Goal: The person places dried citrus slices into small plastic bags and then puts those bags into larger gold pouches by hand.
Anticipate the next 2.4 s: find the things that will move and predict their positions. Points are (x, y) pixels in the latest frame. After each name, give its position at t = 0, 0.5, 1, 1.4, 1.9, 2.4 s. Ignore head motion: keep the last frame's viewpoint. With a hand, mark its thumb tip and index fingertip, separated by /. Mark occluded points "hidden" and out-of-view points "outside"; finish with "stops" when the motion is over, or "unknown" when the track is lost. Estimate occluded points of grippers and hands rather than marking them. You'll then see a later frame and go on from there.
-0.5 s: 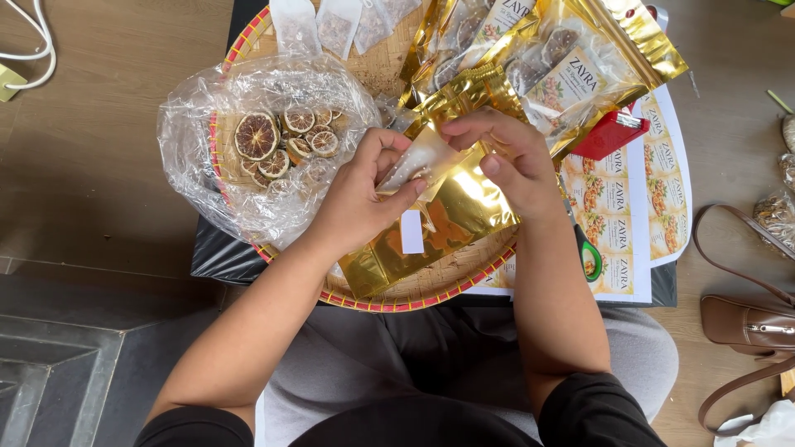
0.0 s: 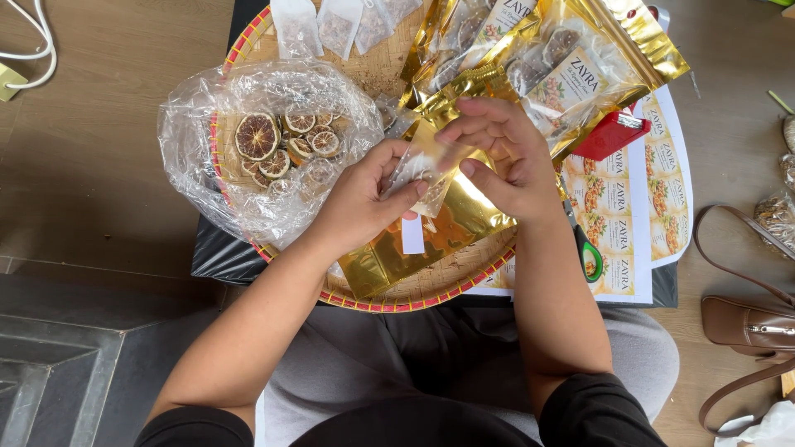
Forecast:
small clear plastic bag with tea sachet and citrus slice: (420, 173) (421, 181) (434, 189) (419, 188) (426, 159) (426, 173)
left hand: (422, 188)/(420, 156) (420, 192)/(423, 166) (419, 195)/(410, 166) (408, 170)/(408, 155) (419, 184)/(426, 147) (421, 194)/(431, 155)
right hand: (460, 169)/(462, 108) (452, 171)/(485, 82) (462, 166)/(454, 167) (444, 180)/(441, 171) (470, 154)/(451, 132) (432, 175)/(424, 168)

